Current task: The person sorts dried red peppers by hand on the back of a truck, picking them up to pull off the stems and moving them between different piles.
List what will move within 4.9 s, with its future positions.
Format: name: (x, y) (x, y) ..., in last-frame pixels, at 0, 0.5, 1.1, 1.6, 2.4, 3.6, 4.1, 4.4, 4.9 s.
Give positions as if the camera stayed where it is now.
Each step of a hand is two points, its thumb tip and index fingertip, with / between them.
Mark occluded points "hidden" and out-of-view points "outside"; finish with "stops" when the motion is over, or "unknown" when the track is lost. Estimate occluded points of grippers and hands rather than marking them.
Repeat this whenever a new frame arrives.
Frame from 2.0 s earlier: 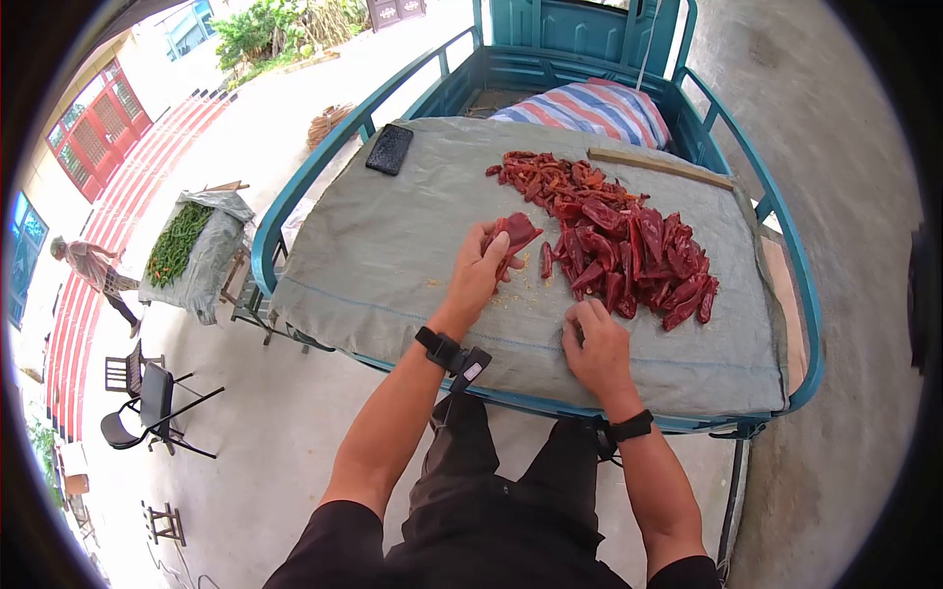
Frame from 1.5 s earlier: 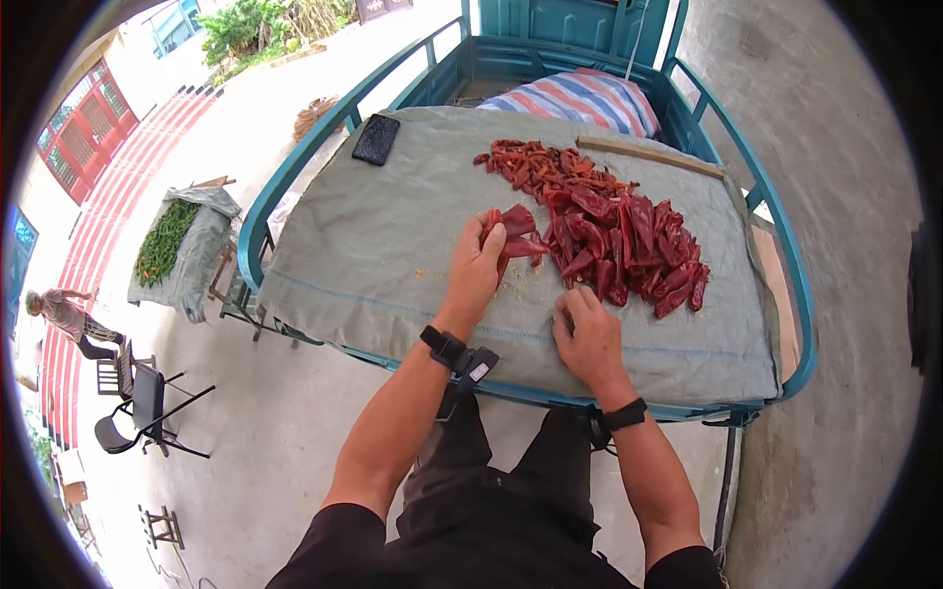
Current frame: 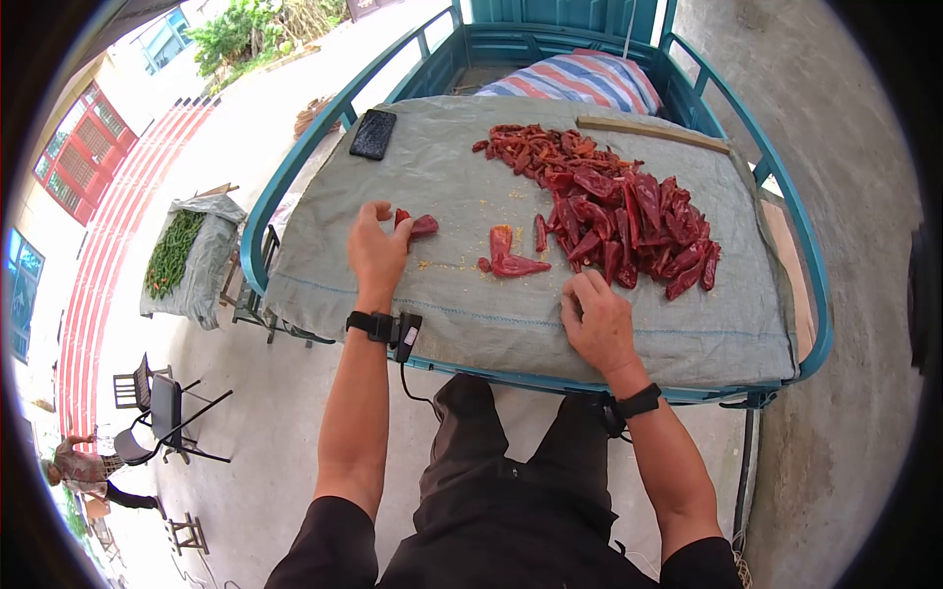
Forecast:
thin red dried pepper: (401, 218) (399, 229) (399, 240) stops
tapered red dried pepper: (517, 267) (517, 267) (517, 254) (483, 247) (431, 236) stops
orange-tipped dried pepper: (501, 241) (501, 241) (501, 241) (501, 241) (507, 237) (442, 211) stops
small slim red dried pepper: (539, 233) (539, 233) (539, 233) (539, 233) (539, 233) (536, 208) (510, 208) (465, 237) (461, 241)
left hand: (404, 220)/(384, 205) (413, 237)/(394, 228) (513, 272)/(507, 250) (476, 238)/(461, 226) (510, 245)/(493, 232) (534, 224)/(521, 210) (503, 227)/(495, 220) (455, 243)/(449, 234) (507, 252)/(503, 244)

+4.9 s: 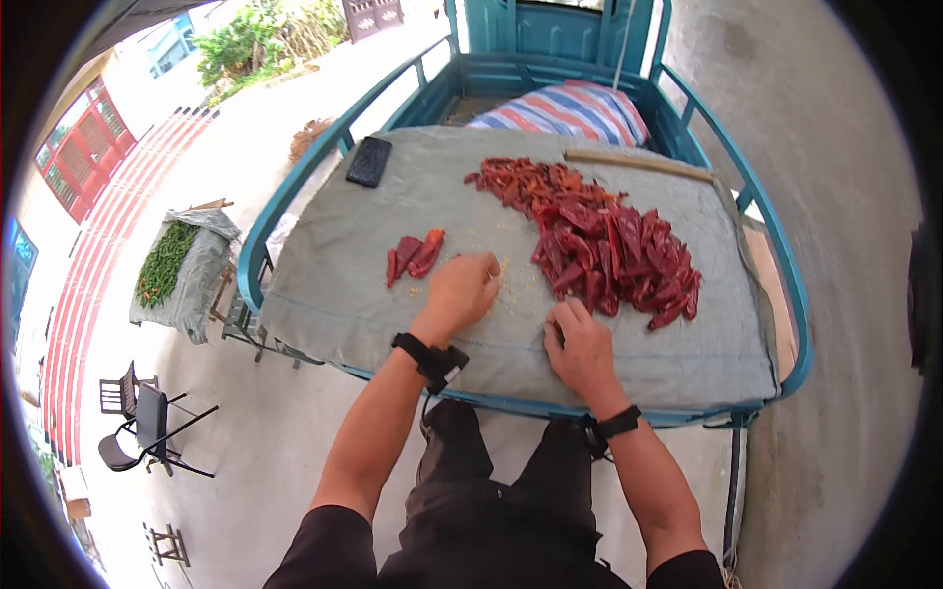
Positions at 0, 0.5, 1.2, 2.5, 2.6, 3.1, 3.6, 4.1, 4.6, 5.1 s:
stubby dark red dried pepper: hidden hidden hidden hidden hidden (504, 260) (439, 205) (427, 228) (416, 251) (416, 251)
oval dark red dried pepper: hidden hidden hidden hidden hidden hidden (486, 283) (486, 283) (489, 268) (436, 219)
small curved red dried pepper: hidden hidden hidden hidden hidden hidden hidden hidden (483, 253) (433, 198)
left hand: (495, 282)/(490, 274) (580, 273)/(583, 226) (553, 287)/(570, 249) (472, 284)/(488, 263) (483, 276)/(492, 253) (507, 266)/(506, 242) (443, 215)/(436, 203) (455, 250)/(439, 239) (491, 278)/(479, 251) (424, 229)/(424, 212)

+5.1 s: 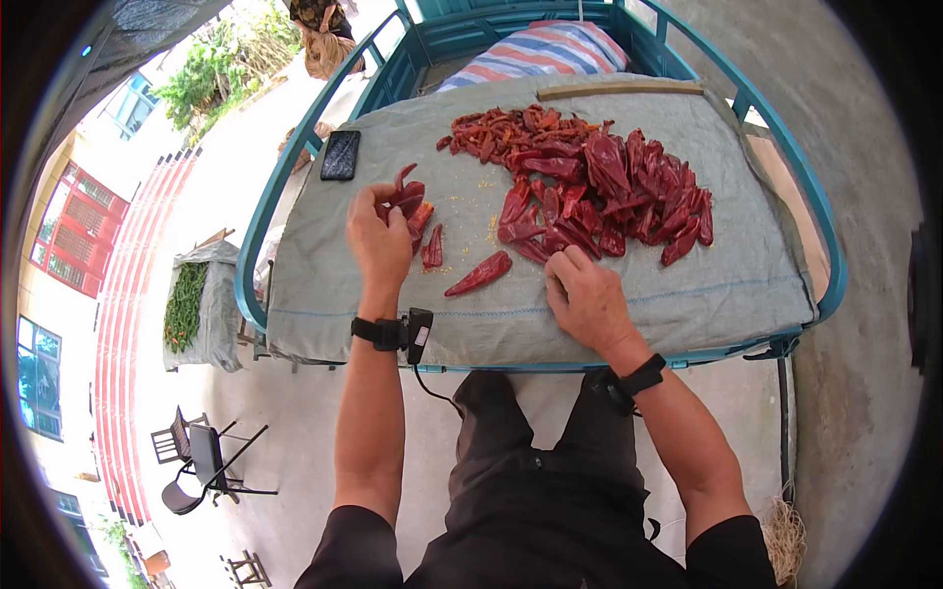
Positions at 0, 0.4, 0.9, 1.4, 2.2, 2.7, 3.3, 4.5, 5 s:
oval dark red dried pepper: (408, 196) (447, 225) stops
small curved red dried pepper: (404, 175) (387, 198) (366, 202) stops
wrinkled red dried pepper: hidden hidden hidden (535, 233) (423, 184) (373, 215) stops
long red dried pepper: hidden hidden hidden hidden (479, 275) (479, 275) (452, 282) (416, 261) (416, 261)
left hand: (394, 210)/(390, 192) (394, 219)/(385, 199) (525, 267)/(515, 198) (536, 251)/(528, 223) (425, 198)/(406, 198) (451, 251)/(439, 229) (454, 251)/(435, 233) (512, 261)/(511, 244) (505, 268)/(503, 250)
right hand: (553, 281)/(557, 275) (553, 281)/(558, 276) (552, 283)/(553, 278) (553, 282)/(554, 277) (554, 283)/(557, 277) (554, 282)/(557, 277) (554, 282)/(557, 275) (553, 281)/(555, 273) (559, 240)/(548, 192)

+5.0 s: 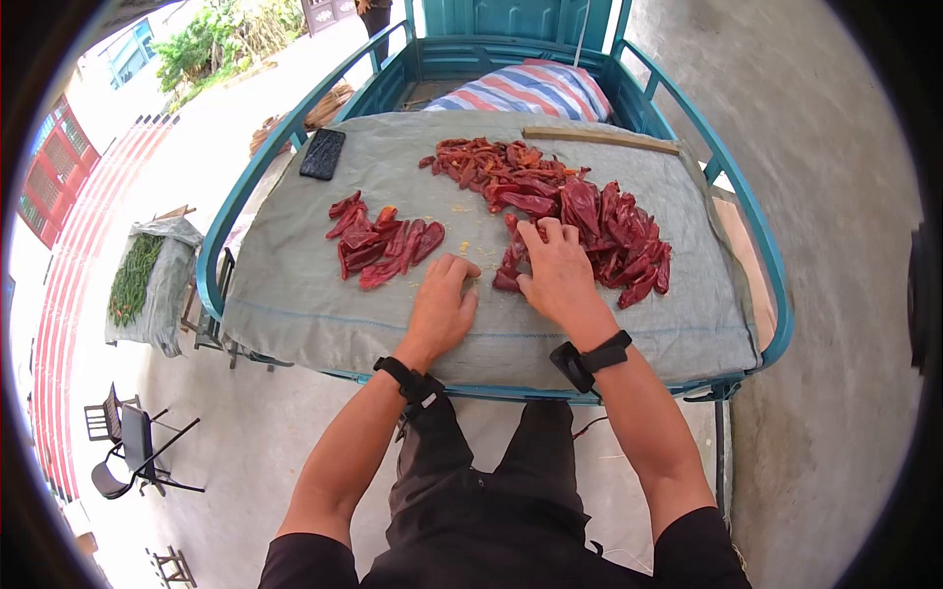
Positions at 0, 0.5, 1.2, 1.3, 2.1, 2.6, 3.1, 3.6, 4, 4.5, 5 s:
bunch of red dried peppers: hidden hidden (504, 238) (504, 238) (502, 237) (505, 234) (505, 212) (476, 201) (410, 208) (400, 227) (400, 227)
left hand: (473, 292)/(474, 274) (471, 290)/(468, 264) (472, 291)/(468, 264) (472, 290)/(468, 264) (458, 284)/(463, 263) (457, 282)/(462, 262) (459, 283)/(462, 264) (462, 284)/(462, 265) (466, 294)/(467, 255) (463, 287)/(467, 263) (468, 293)/(470, 263)
right hand: (528, 272)/(525, 226) (511, 264)/(503, 247) (529, 270)/(531, 240) (529, 272)/(531, 240) (508, 261)/(493, 237) (520, 241)/(506, 230) (526, 221)/(516, 208) (494, 208)/(485, 191) (428, 206)/(413, 194) (479, 213)/(463, 205) (508, 276)/(503, 262)

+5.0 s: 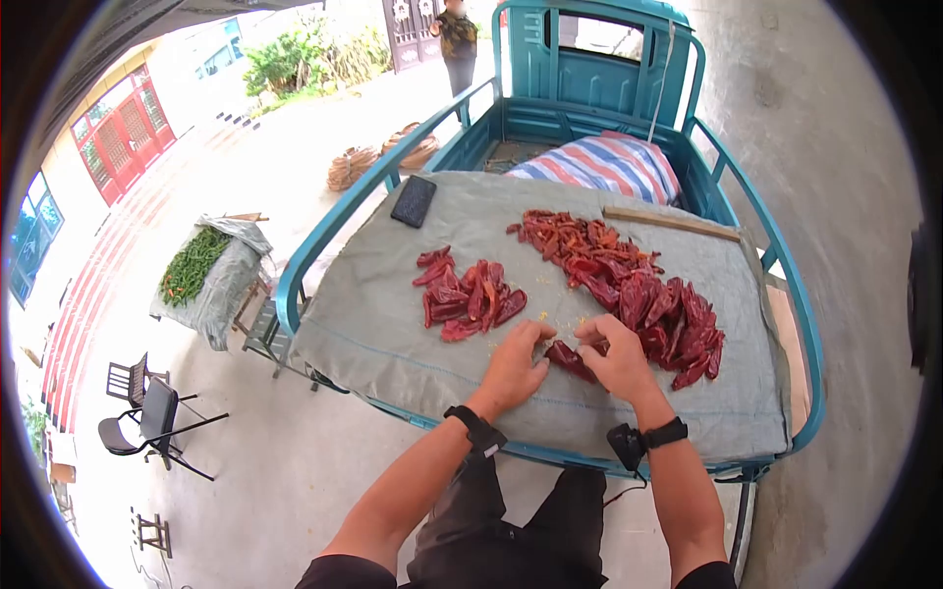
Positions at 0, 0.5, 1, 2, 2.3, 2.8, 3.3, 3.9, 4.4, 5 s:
broad dark red dried pepper: (567, 359) (564, 356) (568, 350) (610, 309) (591, 315) (587, 322) (591, 319) (590, 318) (591, 318) (485, 268)
narrow bright red dried pepper: hidden hidden hidden (584, 308) (561, 317) (555, 325) (560, 319) (559, 318) (556, 316) (555, 332)
small red dried pepper: hidden hidden hidden (580, 339) (562, 342) (554, 347) (537, 330) hidden hidden hidden
long dark red dried pepper: hidden hidden hidden (594, 353) (578, 358) (575, 366) (578, 363) (577, 362) (582, 372) (583, 372)
left hand: (542, 359)/(549, 332) (541, 359)/(547, 333) (539, 356)/(544, 331) (550, 345)/(545, 331) (548, 349)/(537, 305) (549, 357)/(545, 311) (541, 333)/(524, 327) (505, 292)/(490, 275) (583, 347)/(567, 339) (486, 292)/(466, 294)
right hand: (581, 349)/(579, 336) (563, 372)/(574, 341) (584, 360)/(578, 343) (602, 319)/(599, 307) (584, 326)/(579, 310) (584, 332)/(575, 314) (585, 329)/(580, 313) (584, 329)/(579, 310) (583, 331)/(575, 312) (569, 339)/(564, 325)

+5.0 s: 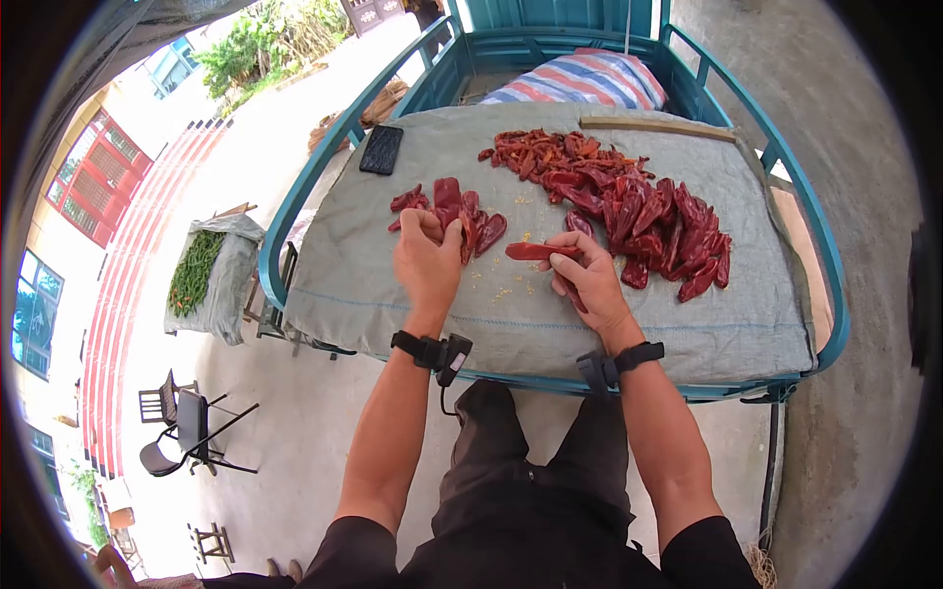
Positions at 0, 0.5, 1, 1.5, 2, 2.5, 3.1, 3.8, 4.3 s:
narrow bright red dried pepper: (536, 252) (531, 253) (430, 218) hidden hidden hidden hidden hidden hidden
long dark red dried pepper: (572, 292) (577, 303) (577, 302) (583, 295) (608, 281) (596, 273) (580, 264) hidden hidden
left hand: (455, 222)/(434, 228) (507, 246)/(505, 239) (433, 230)/(421, 238) (452, 236)/(443, 235) (571, 270)/(559, 248) (577, 269)/(569, 270) (578, 273)/(569, 271) (409, 212)/(399, 208) (528, 279)/(525, 269)
right hand: (552, 258)/(545, 243) (549, 260)/(541, 249) (551, 259)/(545, 244) (574, 247)/(558, 247) (628, 232)/(610, 233) (605, 236)/(594, 230) (603, 233)/(580, 224) (580, 234)/(565, 237) (543, 261)/(545, 262)

